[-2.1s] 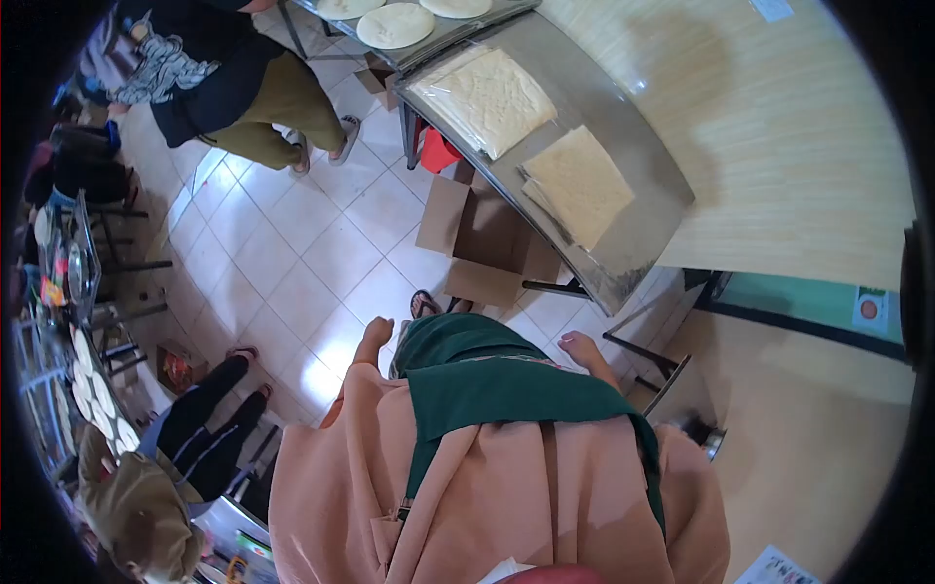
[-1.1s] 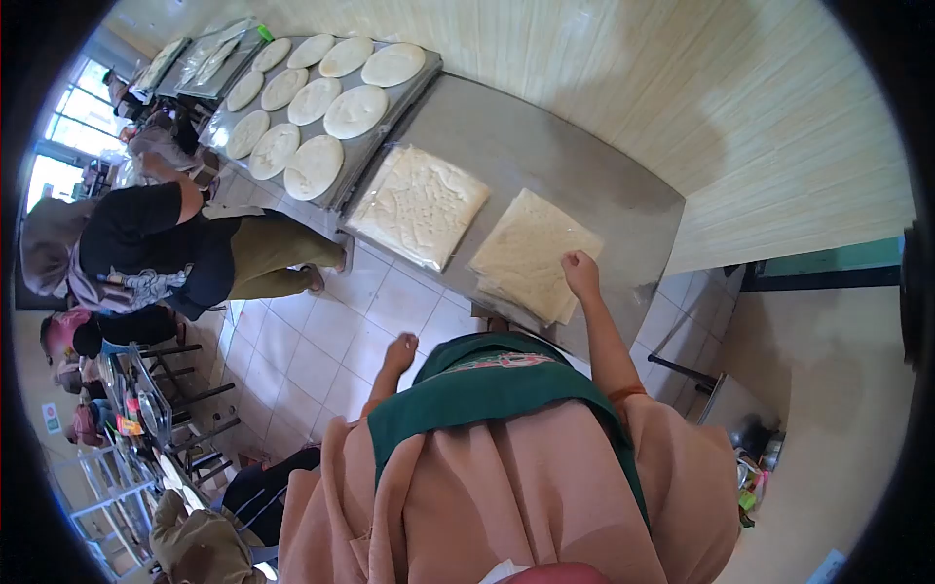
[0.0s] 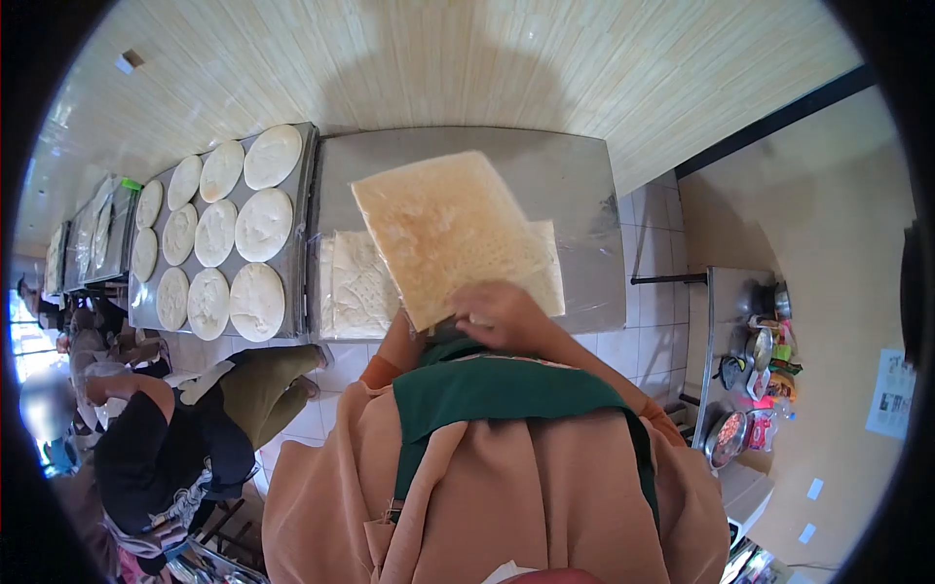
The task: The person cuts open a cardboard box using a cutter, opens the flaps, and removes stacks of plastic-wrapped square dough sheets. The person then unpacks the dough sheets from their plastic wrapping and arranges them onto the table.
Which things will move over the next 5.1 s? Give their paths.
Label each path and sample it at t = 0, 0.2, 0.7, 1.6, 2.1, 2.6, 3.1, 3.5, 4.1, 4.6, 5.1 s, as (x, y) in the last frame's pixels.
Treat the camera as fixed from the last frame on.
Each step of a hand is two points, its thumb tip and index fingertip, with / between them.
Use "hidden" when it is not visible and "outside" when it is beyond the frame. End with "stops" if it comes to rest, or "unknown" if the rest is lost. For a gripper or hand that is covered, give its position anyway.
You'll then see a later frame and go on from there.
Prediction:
square dough sheet: (443, 234) (427, 231) (370, 308) (373, 289) (371, 291) (367, 292) (365, 290) (370, 291) (401, 291) (394, 290) (392, 294)
clear plastic wrapper: (447, 234) (433, 231) (374, 307) (377, 289) (377, 290) (374, 293) (373, 290) (377, 290) (401, 291) (394, 290) (392, 294)
left hand: (404, 240)/(448, 232) (366, 249)/(407, 233) (321, 301)/(332, 301) (360, 264)/(343, 243) (372, 268)/(355, 245) (427, 306)/(419, 299) (415, 305)/(408, 300) (321, 306)/(316, 310) (340, 297)/(347, 305) (331, 277)/(338, 289) (329, 258)/(333, 271)
right hand: (467, 322)/(462, 308) (529, 232)/(537, 220) (429, 317)/(429, 311) (455, 234)/(457, 224) (478, 269)/(474, 269) (446, 302)/(447, 304) (419, 284)/(421, 280) (401, 279)/(404, 274) (431, 276)/(432, 266) (429, 261)/(429, 261) (417, 261)/(420, 248)

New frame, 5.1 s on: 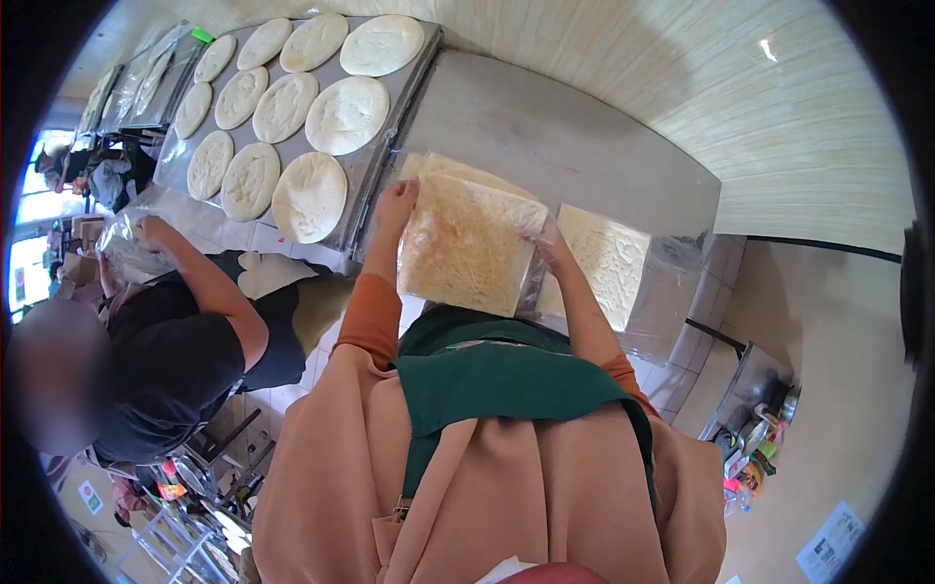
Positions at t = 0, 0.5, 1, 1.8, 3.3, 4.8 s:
square dough sheet: (469, 244) (471, 248) (472, 246) (478, 242) (654, 177) (654, 177)
square dough sheet: (602, 267) (602, 267) (602, 267) (602, 267) (596, 269) (479, 251)
clear plastic wrapper: (469, 244) (471, 246) (475, 245) (473, 238) (498, 224) (387, 225)
clear plastic wrapper: (609, 269) (609, 269) (609, 269) (609, 269) (595, 272) (479, 251)
left hand: (415, 179)/(413, 194) (404, 200)/(401, 207) (391, 280)/(394, 280) (436, 233)/(408, 198) (459, 233)/(455, 190) (446, 321)/(449, 301)
right hand: (519, 225)/(522, 210) (531, 229)/(530, 230) (519, 276)/(518, 265) (529, 240)/(527, 242) (637, 258)/(657, 256) (510, 203)/(518, 182)

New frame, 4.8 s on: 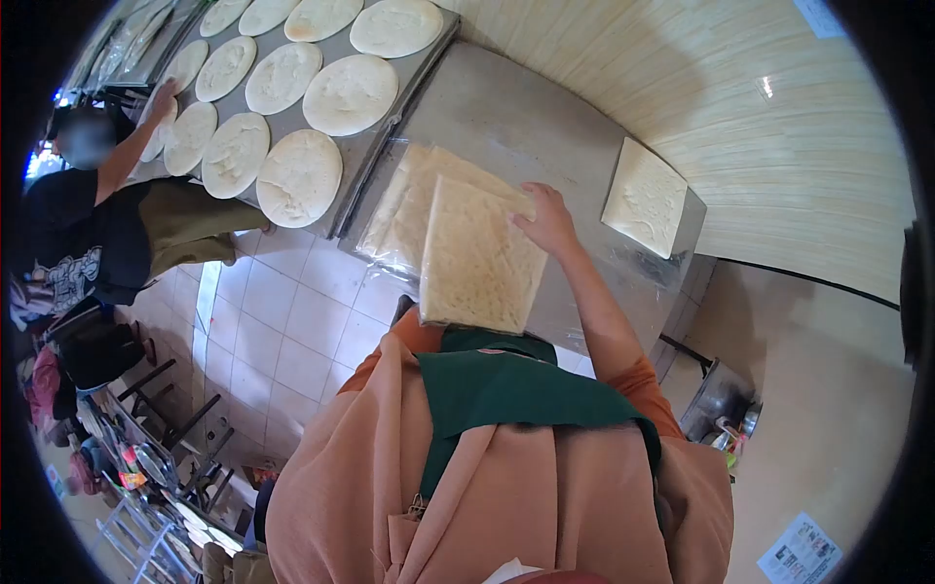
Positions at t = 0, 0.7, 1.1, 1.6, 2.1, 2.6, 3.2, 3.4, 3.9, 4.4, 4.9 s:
square dough sheet: (482, 255) (542, 230) (604, 200) (458, 222) (464, 232) (485, 229) (432, 240) (440, 238) (445, 244) stops
clear plastic wrapper: (482, 255) (541, 230) (605, 199) (454, 223) (461, 232) (482, 230) (432, 241) (440, 238) (448, 244) (457, 243) (457, 245)
left hand: (441, 325)/(443, 304) (482, 238)/(515, 239) (513, 243)/(521, 237) (533, 296)/(534, 273) (421, 242)/(416, 230) (389, 227)/(385, 225) (366, 211)/(381, 227) (395, 220)/(382, 224) (473, 221)/(478, 190) (475, 226)/(480, 195) (486, 287)/(497, 260)
right hand: (517, 209)/(527, 190) (578, 221)/(576, 196) (659, 185)/(668, 168) (481, 315)/(481, 306) (503, 231)/(519, 234) (515, 214)/(529, 211) (482, 240)/(488, 239) (493, 240)/(496, 238) (508, 204)/(515, 200) (502, 262)/(489, 250) (511, 315)/(505, 311)

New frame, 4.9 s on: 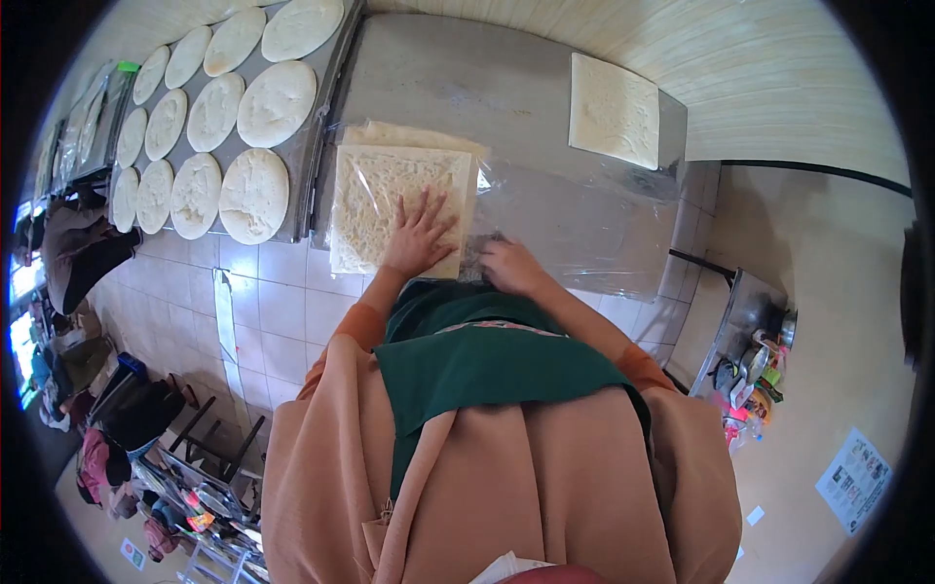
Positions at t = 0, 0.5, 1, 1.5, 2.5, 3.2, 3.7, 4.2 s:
square dough sheet: (402, 210) (400, 211) (400, 210) (403, 209) (409, 204) (422, 206) (433, 210) (436, 215)
left hand: (453, 244)/(456, 214) (456, 255)/(452, 231) (344, 228)/(334, 223) (329, 223)/(334, 231) (337, 222)/(343, 228) (334, 223)/(336, 232) (363, 198)/(349, 168) (367, 196)/(353, 167)
right hand: (488, 266)/(481, 263) (475, 224)/(472, 228) (462, 219)/(462, 216) (453, 200)/(454, 184) (481, 166)/(481, 147) (476, 189)/(476, 186) (478, 193)/(480, 189) (485, 210)/(485, 198)

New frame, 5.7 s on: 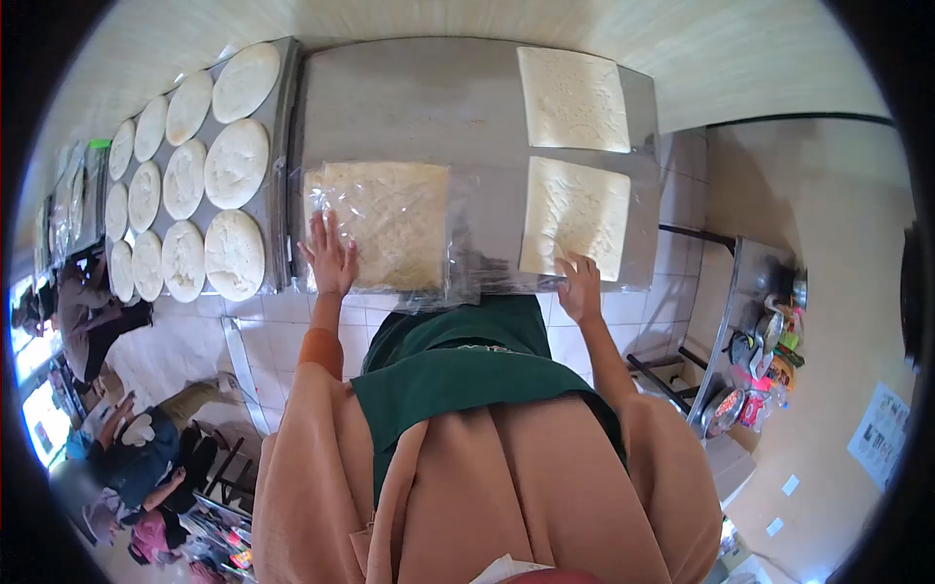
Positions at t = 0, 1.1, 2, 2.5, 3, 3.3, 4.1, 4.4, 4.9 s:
square dough sheet: (383, 225) (379, 225) (293, 225) (373, 235) (464, 188) (453, 182) (414, 242) (415, 235) (409, 244)
clear plastic wrapper: hidden (448, 245) (465, 249) (444, 279) (444, 279) (444, 279) hidden hidden hidden
clear plastic wrapper: (392, 234) (446, 235) (465, 233) (447, 273) (447, 273) (447, 273) hidden hidden hidden
left hand: (356, 240)/(331, 212) (325, 218)/(322, 224) (207, 301)/(214, 289) (349, 238)/(350, 234) (398, 279)/(381, 242) (362, 271)/(358, 236) (360, 242)/(348, 236) (337, 248)/(329, 244) (334, 234)/(336, 239)
right hand: (570, 275)/(562, 256) (487, 197)/(487, 194) (467, 199)/(471, 203) (424, 209)/(450, 181) (493, 203)/(482, 200) (497, 238)/(480, 220) (460, 210)/(463, 208) (462, 216)/(475, 205) (373, 213)/(367, 194)

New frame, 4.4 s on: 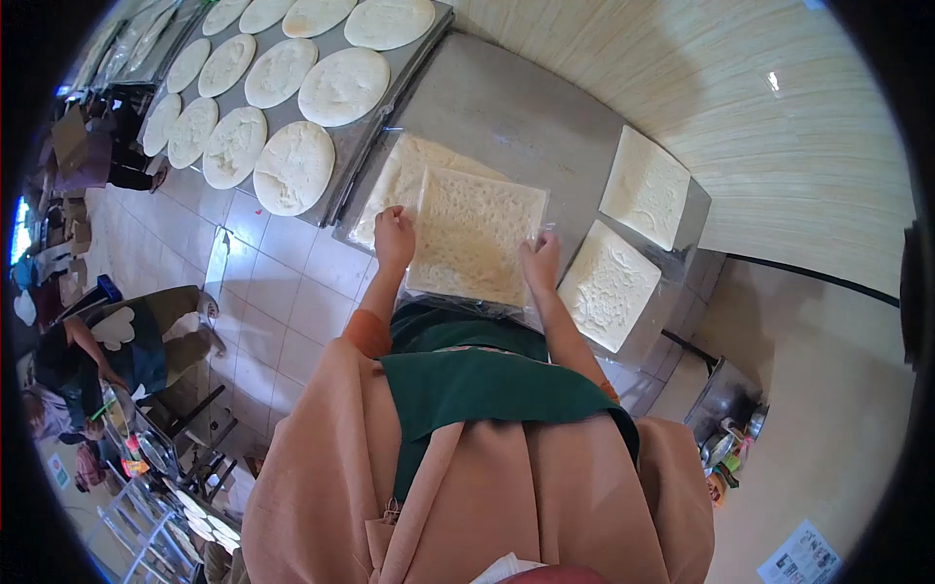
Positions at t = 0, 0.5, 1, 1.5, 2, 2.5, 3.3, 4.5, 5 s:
square dough sheet: (476, 238) (470, 243) (469, 248) (456, 230) (462, 222) (464, 222) (462, 225) stops
left hand: (404, 213)/(397, 206) (406, 200)/(402, 206) (406, 194)/(413, 201) (405, 164)/(391, 151) (474, 202)/(471, 167) (479, 226)/(480, 192) (489, 248)/(488, 237) (384, 271)/(384, 278) (384, 242)/(374, 237)
right hand: (526, 242)/(539, 238) (458, 201)/(460, 181) (462, 217)/(450, 201) (443, 166)/(443, 152) (527, 178)/(527, 172) (543, 257)/(537, 251) (517, 238)/(518, 230) (500, 255)/(505, 241) (507, 238)/(510, 229)

